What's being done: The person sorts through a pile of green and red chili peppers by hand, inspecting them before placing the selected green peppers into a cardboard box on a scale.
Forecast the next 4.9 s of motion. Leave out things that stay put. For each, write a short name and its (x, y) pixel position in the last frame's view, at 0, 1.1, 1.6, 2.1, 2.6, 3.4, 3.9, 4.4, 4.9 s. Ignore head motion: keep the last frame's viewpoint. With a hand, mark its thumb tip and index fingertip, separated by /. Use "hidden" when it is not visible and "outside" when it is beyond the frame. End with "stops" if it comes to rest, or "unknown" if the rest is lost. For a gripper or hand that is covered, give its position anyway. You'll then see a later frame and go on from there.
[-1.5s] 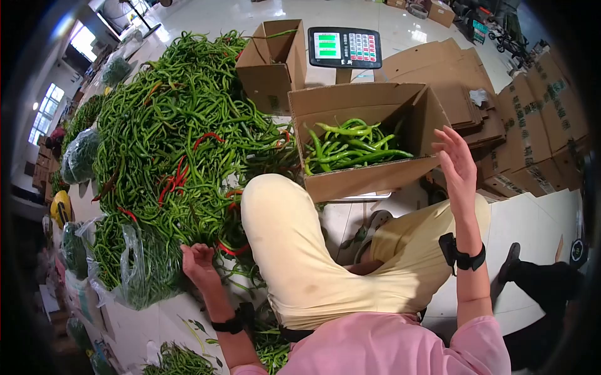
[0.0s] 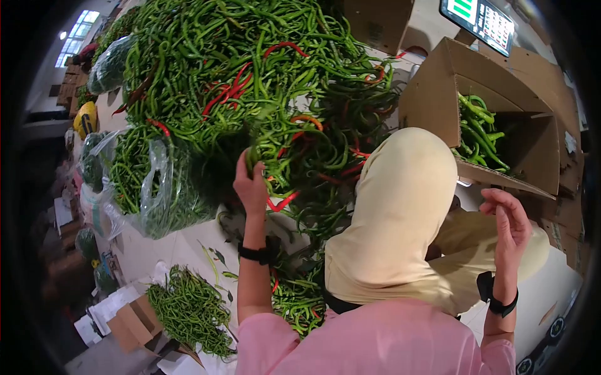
tapered green chili pepper: (254, 150) (431, 258) (436, 240) (511, 167) hidden hidden hidden hidden hidden
long yellowish-green chili pepper: hidden (415, 209) (411, 224) (223, 265) hidden hidden hidden hidden hidden
bunch of green chili peppers: hidden hidden hidden hidden hidden hidden (252, 165) (204, 168) (535, 205)
left hand: (260, 162)/(246, 149) (440, 241)/(422, 150) (405, 237)/(389, 147) (215, 263)/(204, 232) (272, 226)/(268, 218) (262, 172)/(242, 169) (260, 174)/(250, 177) (175, 193)/(173, 174) (540, 231)/(543, 187)
right hand: (500, 206)/(492, 196) (486, 230)/(463, 220) (471, 254)/(457, 244) (542, 225)/(543, 211) (546, 205)/(552, 177) (512, 179)/(514, 153) (510, 189)/(512, 162) (489, 224)/(483, 203) (543, 263)/(539, 189)

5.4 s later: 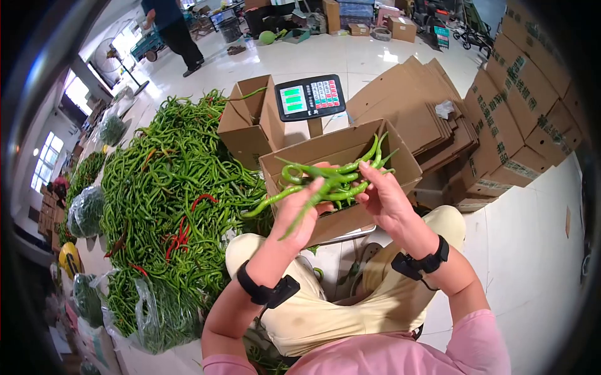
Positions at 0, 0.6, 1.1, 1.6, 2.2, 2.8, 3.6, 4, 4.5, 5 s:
bunch of green chili peppers: (331, 179) (382, 156) (394, 148) (343, 175) (330, 184) (337, 184) (310, 188) (310, 188) hidden hidden
left hand: (319, 178)/(325, 167) (296, 173)/(301, 161) (204, 221)/(208, 204) (202, 306)/(204, 298) (217, 307)/(219, 301) (233, 309)/(234, 305) (238, 315)/(238, 312) (242, 312)/(242, 309) (245, 298)/(243, 293) (263, 271)/(262, 267)
right hand: (365, 164)/(363, 165) (386, 143)/(388, 148) (389, 134)/(391, 140) (391, 141)/(385, 141) (382, 183)/(369, 171) (395, 186)/(389, 188) (378, 180)/(376, 176) (331, 190)/(318, 176) (307, 217)/(289, 213) (319, 255)/(307, 254)

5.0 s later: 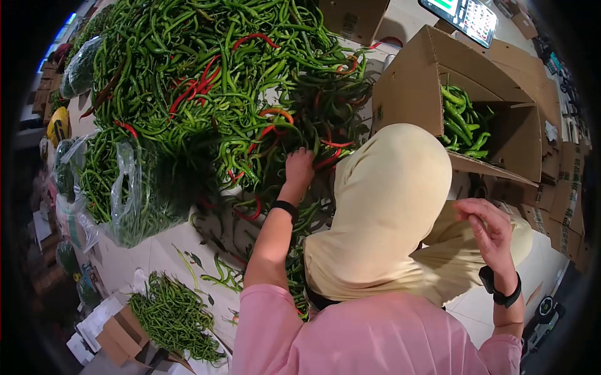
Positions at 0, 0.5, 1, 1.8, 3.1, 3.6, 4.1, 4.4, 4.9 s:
long arched green chili pepper: hidden (213, 107) (410, 168) (523, 102) hidden hidden hidden hidden hidden
pair of long green chili peppers: hidden hidden hidden hidden (437, 164) (521, 141) (544, 109) (520, 105) (494, 126)
long dark green chili pepper: hidden hidden hidden hidden (281, 229) (407, 235) (339, 249) (353, 260) (369, 253)
hooked light green chili pepper: hidden hidden hidden hidden (233, 142) (378, 93) (305, 88) (383, 83) (431, 76)
left hand: (309, 161)/(308, 154) (217, 159)/(221, 131) (295, 210)/(312, 172) (312, 164)/(310, 152) (300, 283)/(311, 198) (396, 224)/(418, 196) (276, 222)/(323, 178) (311, 222)/(376, 193) (324, 228)/(408, 236)
right hand: (472, 217)/(463, 207) (492, 197)/(477, 184) (494, 201)/(491, 174) (540, 151)/(535, 135) (455, 310)/(384, 136) (537, 133)/(517, 112) (553, 108)/(546, 96) (522, 93)/(509, 90) (509, 97)/(488, 98)

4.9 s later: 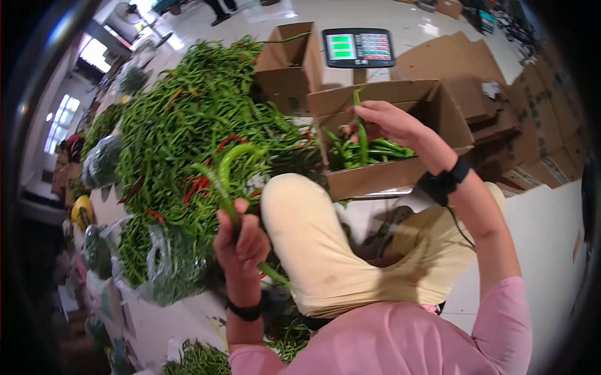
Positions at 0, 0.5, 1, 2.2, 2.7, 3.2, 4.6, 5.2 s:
long dark green chili pepper: (234, 217) (281, 206) (224, 218) (255, 151) (382, 135) hidden hidden hidden
hooked light green chili pepper: (228, 158) (295, 146) (248, 190) hidden hidden hidden hidden hidden
long wavy green chili pepper: hidden hidden hidden hidden hidden hidden (224, 215) (348, 106)
left hand: (218, 211)/(240, 206) (260, 199)/(301, 198) (215, 217)/(220, 192) (261, 309)/(266, 306) (265, 271)/(262, 265) (276, 227)/(267, 227) (175, 237)/(173, 207) (285, 201)/(282, 194)
right hand: (356, 108)/(350, 119) (309, 145)/(303, 138) (268, 200)/(265, 200) (295, 211)/(277, 195) (432, 124)/(421, 113) (388, 151)/(372, 140) (295, 240)/(277, 220) (356, 107)/(337, 126)

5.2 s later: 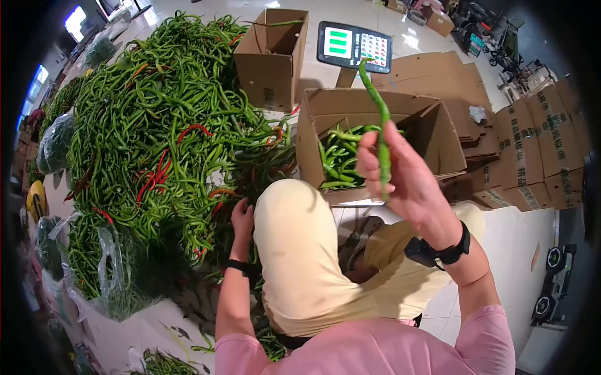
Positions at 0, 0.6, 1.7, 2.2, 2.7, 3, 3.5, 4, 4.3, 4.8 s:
long wavy green chili pepper: (384, 122) (258, 221) hidden hidden hidden hidden hidden hidden hidden hidden
curved orange chili pepper: (224, 191) (224, 191) (224, 191) (224, 191) (215, 192) (225, 185) (227, 209) (222, 211) stops
curled light green chili pepper: hidden hidden hidden hidden (211, 202) (208, 193) (228, 196) (235, 195) (237, 176) (426, 135)
slightly curved green chili pepper: hidden hidden hidden hidden (222, 210) (216, 205) (203, 208) (182, 191) (214, 187) (393, 99)
left hand: (250, 205)/(247, 197) (205, 285)/(192, 268) (242, 240)/(231, 230) (249, 211)/(237, 193) (217, 215)/(208, 205) (212, 213)/(202, 200) (202, 215)/(211, 202) (184, 227)/(181, 211) (199, 221)/(207, 207) (203, 259)/(202, 252)
right hand: (393, 124)/(368, 144) (221, 255)/(205, 248) (395, 184)/(388, 156) (295, 226)/(287, 223) (256, 209)/(252, 203) (231, 195)/(225, 191) (240, 204)/(234, 192) (240, 188)/(234, 183) (216, 190)/(211, 173) (407, 87)/(392, 65)

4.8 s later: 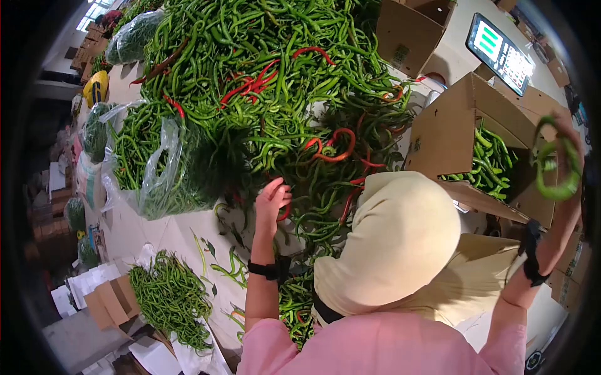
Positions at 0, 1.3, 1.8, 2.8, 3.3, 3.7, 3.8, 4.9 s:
long hook-ended green chili pepper: hidden (229, 174) (325, 123) (510, 177) (510, 177) (510, 177) (510, 177) hidden
small coiled light green chili pepper: hidden (283, 167) (349, 133) hidden hidden hidden hidden hidden
bent green chili pepper: hidden hidden hidden hidden hidden hidden (314, 170) (385, 124)
pair of green chili peppers, one orange-tipped: hidden hidden hidden hidden hidden hidden (306, 180) (303, 122)
left hand: (282, 188)/(281, 180) (211, 184)/(205, 175) (280, 129)/(278, 121) (336, 229)/(339, 229) (332, 207)/(324, 189) (328, 191)/(326, 180) (322, 185)/(319, 176) (297, 113)/(294, 91)
right hand: (563, 141)/(560, 114) (440, 165)/(425, 149) (402, 152)/(394, 102) (534, 212)/(538, 189) (466, 219)/(468, 201) (461, 228)/(461, 212) (452, 225)/(449, 210) (394, 114)/(376, 109)

